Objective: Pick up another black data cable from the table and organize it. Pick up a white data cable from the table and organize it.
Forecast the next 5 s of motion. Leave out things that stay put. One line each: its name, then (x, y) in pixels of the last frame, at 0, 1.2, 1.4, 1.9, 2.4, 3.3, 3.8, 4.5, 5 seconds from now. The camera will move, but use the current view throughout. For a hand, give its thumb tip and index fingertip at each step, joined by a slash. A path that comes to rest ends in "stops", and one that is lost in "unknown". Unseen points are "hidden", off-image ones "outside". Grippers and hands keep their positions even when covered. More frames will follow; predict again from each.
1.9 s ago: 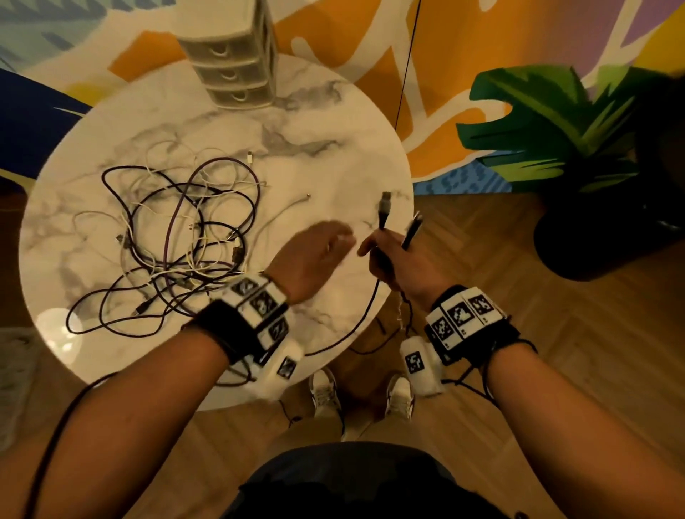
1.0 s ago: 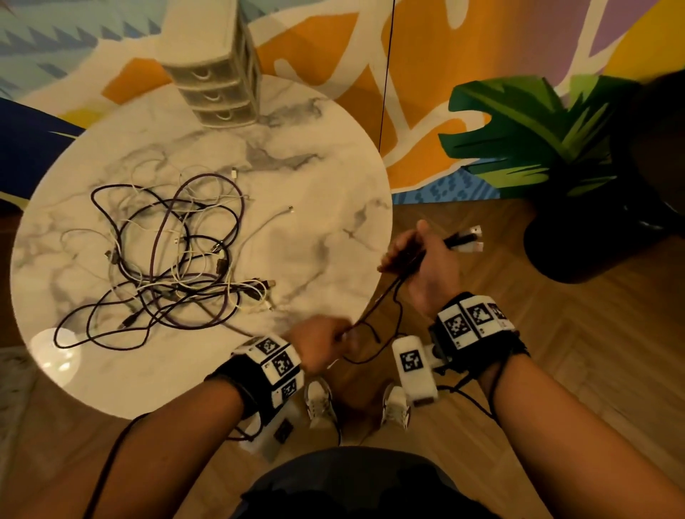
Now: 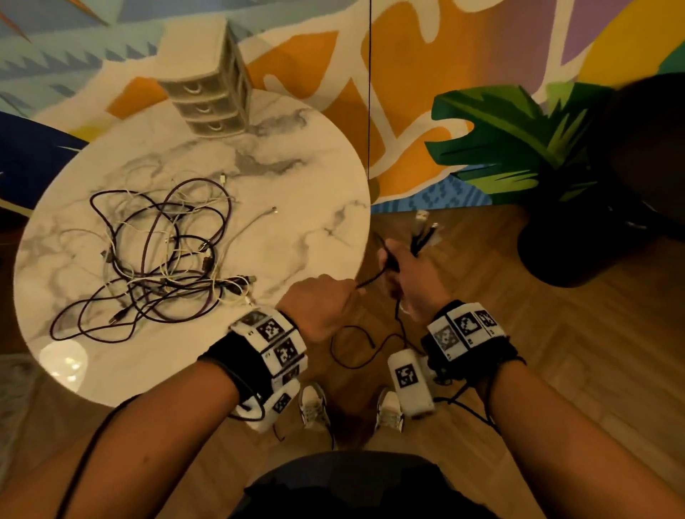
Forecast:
bunch of black data cables: (393, 264) (470, 261) (511, 297) (512, 255) (471, 257) (456, 276) (388, 334) (324, 311) (289, 283)
white data cable: (188, 276) (188, 276) (188, 276) (188, 276) (188, 276) (188, 276) (188, 276) (188, 276) (161, 277)
left hand: (365, 293)/(349, 296) (403, 313)/(387, 344) (376, 337)/(359, 339) (518, 251)/(527, 243) (561, 181)/(545, 213) (460, 290)/(464, 279) (413, 263)/(412, 245) (248, 311)/(265, 295) (250, 265)/(261, 264)
right hand: (387, 239)/(377, 262) (485, 234)/(467, 258) (533, 225)/(508, 253) (522, 187)/(482, 208) (448, 279)/(460, 303) (437, 246)/(408, 256) (370, 282)/(365, 270) (316, 282)/(291, 293) (268, 287)/(254, 294)

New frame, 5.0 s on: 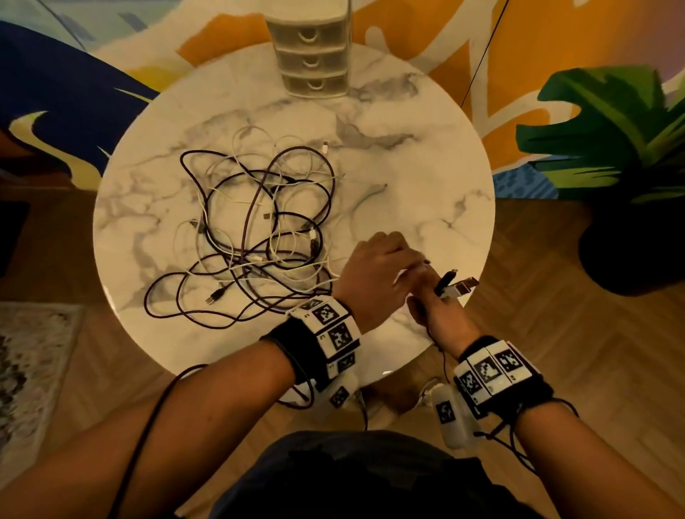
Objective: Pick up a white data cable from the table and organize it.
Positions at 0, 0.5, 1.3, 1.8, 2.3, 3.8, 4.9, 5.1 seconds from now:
bunch of black data cables: (441, 287) (417, 286) (460, 270) (464, 259) (474, 270) (474, 273) (389, 241) (378, 236)
white data cable: (294, 264) (300, 272) (337, 245) (337, 233) (361, 237) (377, 246) (359, 212) (364, 205)
tangle of black and white cables: (255, 230) (255, 230) (255, 230) (255, 230) (255, 230) (285, 220) (287, 190) (283, 183)
left hand: (420, 267)/(422, 264) (396, 262)/(395, 244) (409, 274)/(404, 229) (463, 223)/(463, 225) (517, 237)/(521, 240) (304, 261)/(301, 268) (324, 232)/(321, 235) (306, 226)/(304, 227)
right hand: (410, 287)/(397, 294) (417, 243)/(399, 264) (467, 208)/(453, 243) (432, 249)/(431, 282) (431, 269)/(423, 279) (459, 223)/(426, 260) (358, 233)/(344, 250) (349, 228)/(336, 243)

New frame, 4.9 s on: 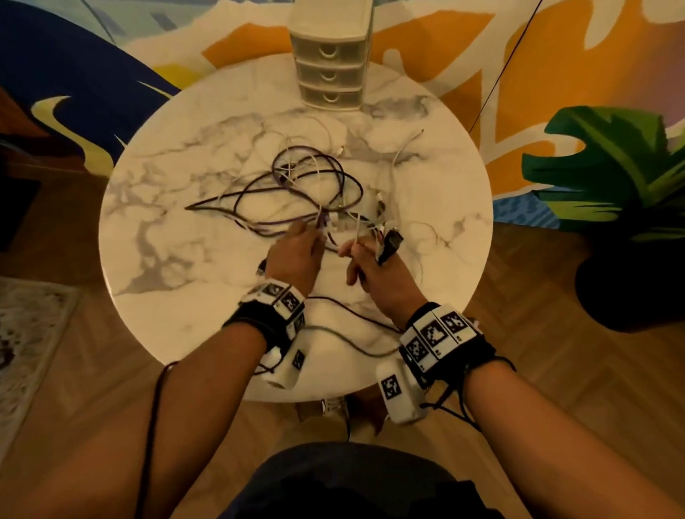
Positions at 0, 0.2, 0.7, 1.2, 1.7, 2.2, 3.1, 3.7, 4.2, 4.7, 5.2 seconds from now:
bunch of black data cables: (383, 253) (374, 247) (413, 256) (494, 262) (463, 301) (461, 301) (429, 288) (438, 293) (493, 247) (531, 246) (428, 290)
white data cable: (359, 223) (364, 215) (349, 252) (365, 246) (378, 272) (360, 258) (356, 258) (363, 261) (386, 256) (395, 247) (316, 252)
tangle of black and white cables: (291, 195) (288, 187) (270, 204) (274, 206) (273, 215) (268, 206) (269, 200) (268, 201) (269, 203) stops
left hand: (322, 238)/(319, 241) (306, 231)/(304, 232) (240, 263)/(241, 260) (232, 222)/(245, 236) (339, 346)/(345, 299) (262, 247)/(257, 253) (255, 216)/(254, 207) (347, 276)/(340, 276) (327, 287)/(325, 293) (270, 236)/(245, 230) (298, 242)/(296, 252)
right hand: (354, 242)/(339, 258) (346, 237)/(333, 250) (391, 231)/(373, 245) (482, 225)/(442, 255) (452, 269)/(432, 311) (449, 269)/(429, 311) (417, 296)/(417, 308) (423, 292)/(417, 305) (529, 188)/(491, 208) (578, 203)/(533, 224) (405, 237)/(371, 277)

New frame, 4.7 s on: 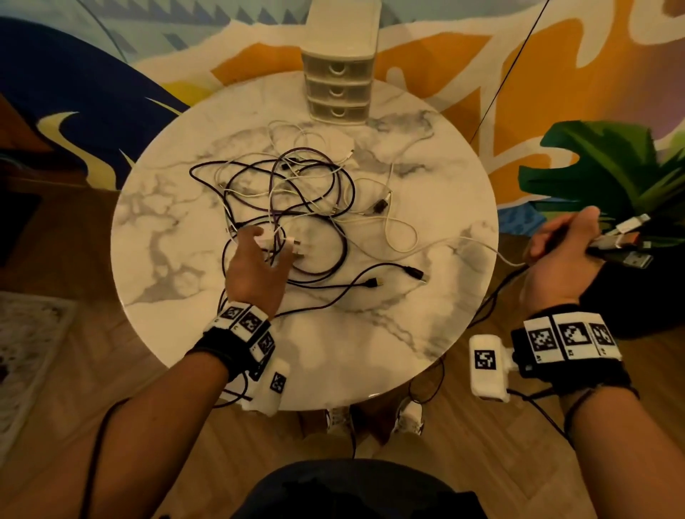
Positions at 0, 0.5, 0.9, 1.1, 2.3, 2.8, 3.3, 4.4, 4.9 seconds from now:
bunch of black data cables: (546, 248) (453, 289) (380, 295) (399, 296) (354, 263) (373, 246) (416, 242) (352, 232) (390, 216)
white data cable: (412, 251) (340, 255) (340, 267) (342, 276) (376, 248) (355, 207) (370, 225) (383, 209) (354, 197)
tangle of black and white cables: (287, 212) (292, 209) (293, 224) (295, 215) (283, 220) (273, 200) (269, 206) (265, 215) (260, 205)
left hand: (288, 243)/(263, 237) (321, 247)/(317, 256) (334, 306)/(338, 300) (302, 272)/(305, 271) (316, 281)/(314, 285) (284, 224)/(283, 229) (271, 217)/(277, 232) (295, 238)/(300, 239) (274, 204)/(278, 212)
right hand: (590, 207)/(548, 227) (429, 239)/(396, 278) (348, 280)/(341, 305) (369, 271)/(356, 294) (332, 256)/(314, 276) (363, 203)/(354, 225) (419, 198)/(392, 200) (325, 217)/(311, 248) (406, 155)/(361, 166)

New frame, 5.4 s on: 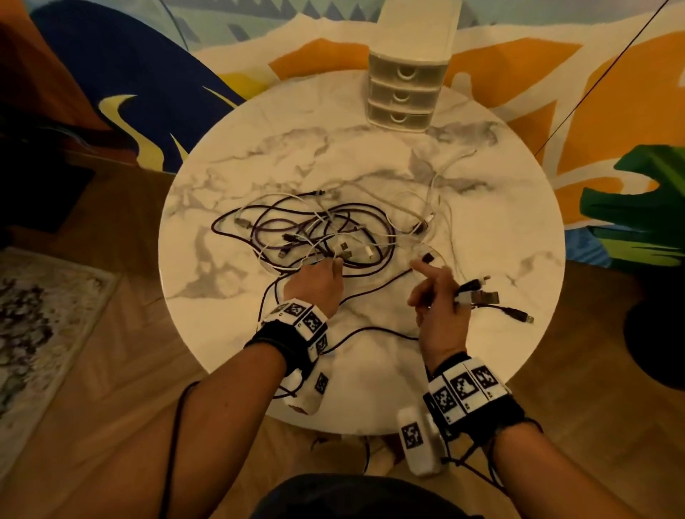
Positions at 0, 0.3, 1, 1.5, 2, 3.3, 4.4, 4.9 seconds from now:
bunch of black data cables: (455, 296) (372, 276) (441, 289) (432, 301) (392, 303) (476, 288) (456, 313) (566, 327)
white data cable: (423, 219) (418, 208) (438, 217) (437, 222) (449, 250) (459, 220) (440, 261) (484, 269)
tangle of black and white cables: (308, 231) (310, 243) (302, 218) (303, 226) (312, 245) (304, 223) (296, 229) (296, 229)
left hand: (340, 258)/(334, 270) (358, 291)/(353, 286) (315, 249)/(314, 249) (332, 263)/(323, 276) (358, 311)/(357, 309) (334, 254)/(335, 256) (381, 338)/(361, 340) (423, 288)/(416, 283)
right hand: (445, 265)/(409, 262) (352, 270)/(352, 295) (418, 270)/(400, 288) (416, 275)/(385, 293) (367, 293)/(353, 305) (499, 239)/(481, 252) (470, 254)/(454, 263) (561, 293)/(541, 336)

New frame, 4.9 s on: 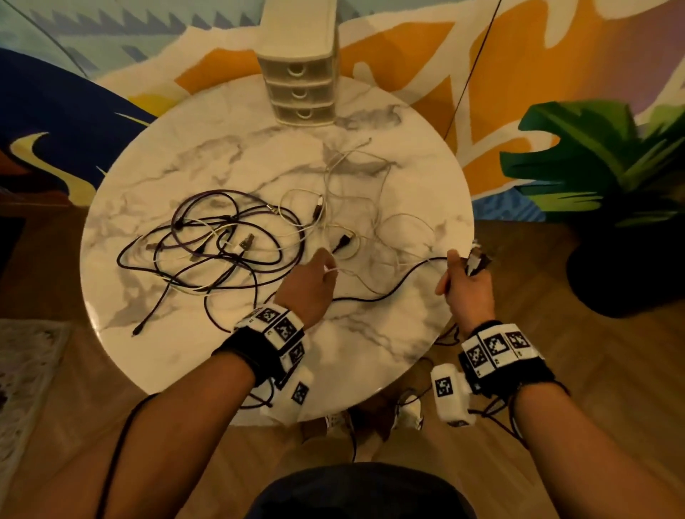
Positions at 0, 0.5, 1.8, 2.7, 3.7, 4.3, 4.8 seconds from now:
bunch of black data cables: (462, 278) (487, 294) outside outside outside outside outside
white data cable: (385, 241) (422, 232) (614, 276) (677, 329) outside (656, 389) outside
left hand: (335, 270)/(331, 266) (397, 270)/(384, 236) (648, 121)/(620, 137) (604, 271)/(601, 275) outside outside outside
right hand: (454, 249)/(443, 291) (479, 258)/(467, 298) outside outside outside (623, 336)/(655, 364) (657, 328)/(648, 351)

